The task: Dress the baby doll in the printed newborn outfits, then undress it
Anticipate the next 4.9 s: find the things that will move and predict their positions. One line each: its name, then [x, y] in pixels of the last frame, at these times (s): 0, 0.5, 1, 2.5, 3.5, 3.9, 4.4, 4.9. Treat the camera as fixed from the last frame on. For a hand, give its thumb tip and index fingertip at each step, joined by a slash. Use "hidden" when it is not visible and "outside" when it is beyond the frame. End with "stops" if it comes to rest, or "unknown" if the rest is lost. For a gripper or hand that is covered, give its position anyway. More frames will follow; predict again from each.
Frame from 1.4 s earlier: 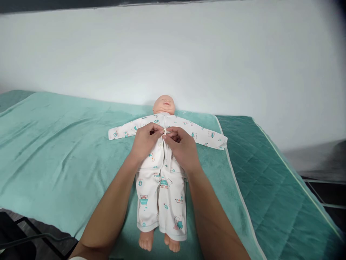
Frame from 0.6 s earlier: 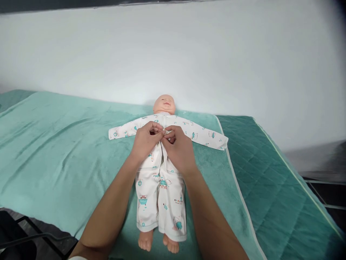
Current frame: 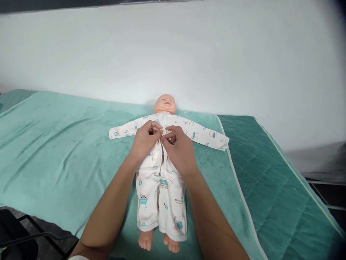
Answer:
left hand: [162, 131]/[161, 130] [164, 147]/[162, 147] [165, 145]/[161, 147] [164, 148]/[161, 149] [159, 150]/[162, 145] [162, 149]/[161, 145] [162, 151]/[161, 149] [159, 144]/[158, 147]
right hand: [163, 137]/[165, 131] [169, 148]/[177, 154] [165, 141]/[172, 154] [165, 141]/[167, 146] [163, 145]/[166, 148] [165, 149]/[165, 149] [165, 147]/[165, 148] [167, 140]/[168, 142]

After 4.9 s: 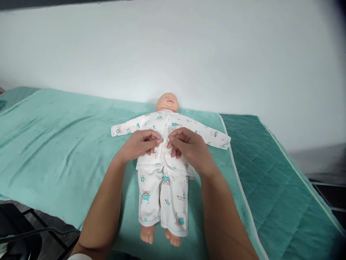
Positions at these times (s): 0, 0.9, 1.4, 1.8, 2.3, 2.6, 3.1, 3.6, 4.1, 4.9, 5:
left hand: [162, 141]/[160, 144] [156, 136]/[167, 135] [159, 134]/[167, 128] [159, 132]/[168, 122] [161, 130]/[170, 122] [161, 131]/[172, 121] [160, 130]/[171, 120] [161, 130]/[170, 120] [153, 127]/[159, 121] [120, 134]/[121, 122] [117, 133]/[119, 121]
right hand: [169, 137]/[171, 139] [180, 130]/[176, 127] [178, 131]/[173, 130] [174, 131]/[169, 123] [172, 131]/[166, 123] [172, 132]/[165, 124] [168, 134]/[166, 124] [165, 135]/[167, 121] [171, 134]/[170, 121] [204, 144]/[212, 132] [209, 146]/[217, 135]

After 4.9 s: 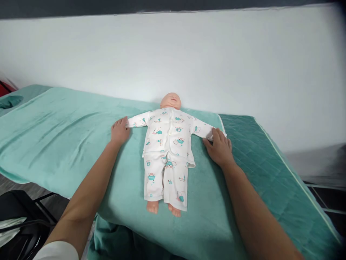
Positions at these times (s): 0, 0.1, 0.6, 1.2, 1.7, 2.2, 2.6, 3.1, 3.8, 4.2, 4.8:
left hand: [127, 128]/[128, 117] [125, 127]/[126, 117] [119, 124]/[122, 115] [135, 171]/[141, 162] [148, 197]/[149, 194] [139, 206]/[141, 205] [155, 212]/[159, 206] [165, 205]/[169, 203] [162, 212]/[167, 211] [161, 211]/[164, 206] [152, 209]/[155, 205]
right hand: [204, 138]/[211, 128] [208, 140]/[216, 131] [209, 140]/[217, 133] [185, 202]/[187, 186] [165, 201]/[161, 194] [165, 215]/[159, 212] [180, 217]/[179, 202] [188, 213]/[186, 214] [190, 220]/[186, 219] [187, 218]/[184, 209] [186, 218]/[182, 209]

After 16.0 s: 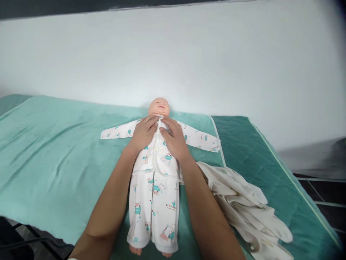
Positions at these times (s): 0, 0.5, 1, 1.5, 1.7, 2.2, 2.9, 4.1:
left hand: [156, 123]/[162, 118] [156, 123]/[162, 119] [156, 124]/[164, 120] [157, 125]/[164, 122] [156, 130]/[160, 130] [155, 135]/[161, 132] stops
right hand: [162, 128]/[159, 121] [161, 128]/[158, 123] [162, 128]/[162, 116] [166, 127]/[165, 119] [165, 132]/[162, 132] [166, 141]/[158, 136] [159, 145]/[156, 131] [160, 144]/[158, 131]

